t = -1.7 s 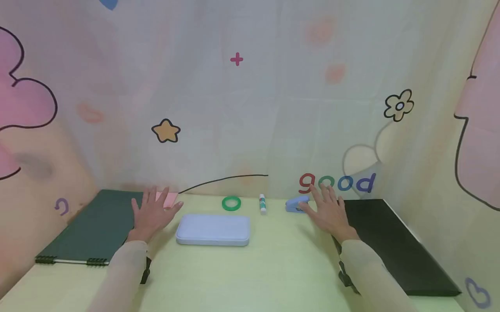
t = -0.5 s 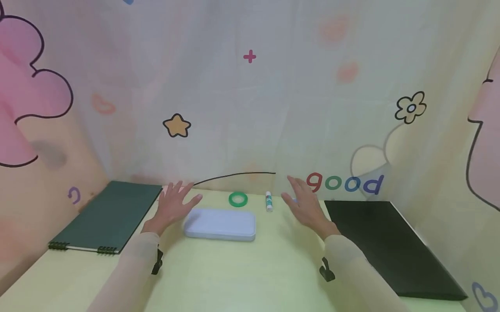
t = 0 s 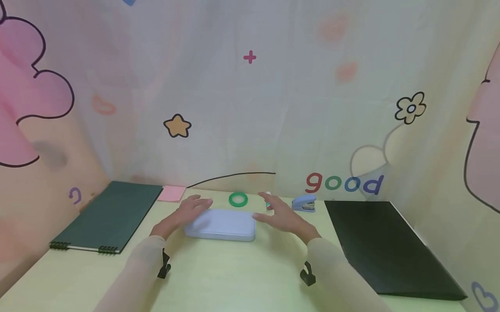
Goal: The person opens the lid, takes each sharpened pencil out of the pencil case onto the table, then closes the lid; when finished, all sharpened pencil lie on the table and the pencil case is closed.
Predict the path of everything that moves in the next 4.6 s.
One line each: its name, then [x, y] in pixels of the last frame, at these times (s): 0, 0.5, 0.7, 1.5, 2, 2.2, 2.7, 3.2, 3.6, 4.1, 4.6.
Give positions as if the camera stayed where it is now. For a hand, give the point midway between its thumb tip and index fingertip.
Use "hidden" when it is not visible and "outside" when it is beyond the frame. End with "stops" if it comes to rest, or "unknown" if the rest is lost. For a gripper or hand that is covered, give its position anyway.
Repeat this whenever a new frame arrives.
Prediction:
left hand: [216, 198] [220, 217] [219, 221] [219, 220] [222, 222] [221, 222] [221, 220] [214, 212] [208, 207] [208, 207] [213, 213]
right hand: [258, 201] [243, 219] [241, 221] [239, 222] [243, 221] [242, 223] [246, 219] [249, 208] [251, 197] [255, 184] [258, 184]

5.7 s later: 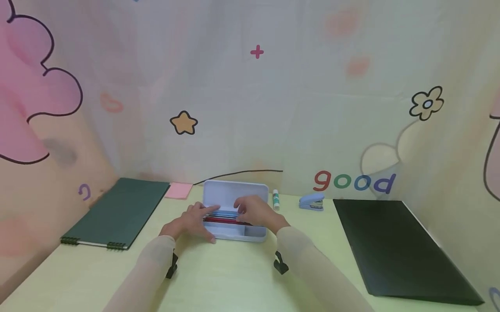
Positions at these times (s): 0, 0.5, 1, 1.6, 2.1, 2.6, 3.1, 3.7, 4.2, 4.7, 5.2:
red pencil with dark end: [233, 221] [233, 221] [232, 220] [232, 219] [236, 218] [264, 219] [297, 217] [303, 220] stops
right hand: [239, 211] [238, 215] [236, 215] [234, 216] [239, 214] [265, 214] [296, 214] [303, 217] [302, 216] [296, 210] [252, 210]

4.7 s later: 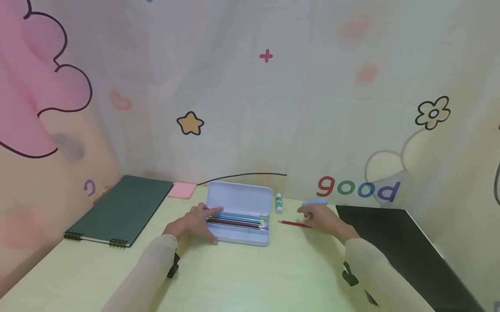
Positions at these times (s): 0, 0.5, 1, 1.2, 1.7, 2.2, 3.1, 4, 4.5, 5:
dark red pencil with eraser: [236, 224] [236, 224] [236, 224] [236, 224] [236, 224] [236, 224] [236, 224] [237, 225] [238, 225] [265, 220]
right hand: [299, 214] [255, 213] [237, 217] [236, 218] [235, 220] [235, 221] [235, 220] [235, 222] [237, 220] [266, 217]

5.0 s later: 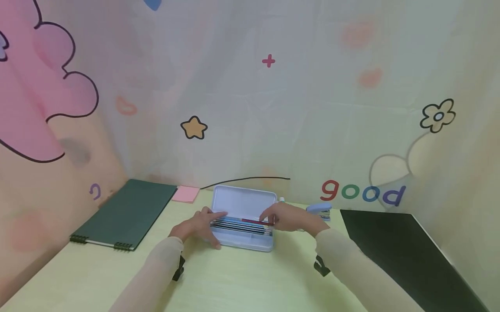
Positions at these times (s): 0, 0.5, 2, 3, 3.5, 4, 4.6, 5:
dark red pencil with eraser: [268, 224] [305, 229] hidden [312, 233] stops
right hand: [269, 221] [303, 227] [270, 214] [236, 222] [241, 220] stops

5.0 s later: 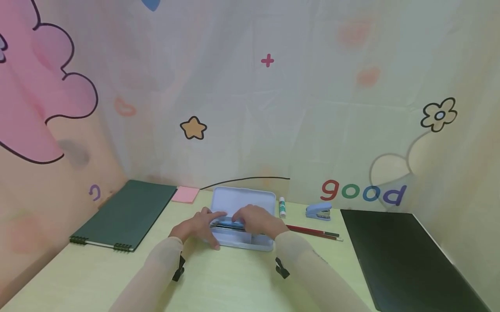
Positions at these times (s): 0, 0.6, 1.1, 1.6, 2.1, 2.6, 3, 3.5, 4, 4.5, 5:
light blue pencil: [241, 224] [259, 223] [296, 228] [310, 236] stops
right hand: [242, 220] [262, 219] [292, 224] [306, 231] [308, 228] [310, 224] [297, 219] [257, 217] [238, 221] stops

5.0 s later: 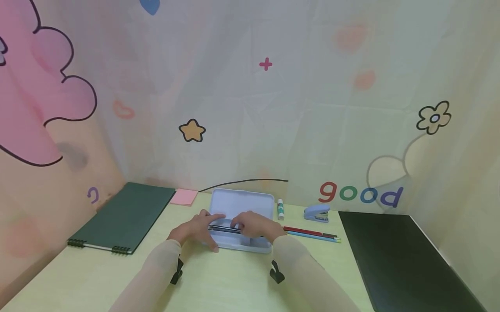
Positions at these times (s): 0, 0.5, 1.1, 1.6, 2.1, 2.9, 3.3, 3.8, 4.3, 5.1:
black and silver striped pencil: [240, 230] [240, 227] [251, 225] [277, 229] [303, 233] [310, 238] stops
right hand: [239, 225] [241, 224] [253, 220] [276, 225] [299, 230] [307, 234] [307, 232] [310, 231] [289, 222] [241, 225]

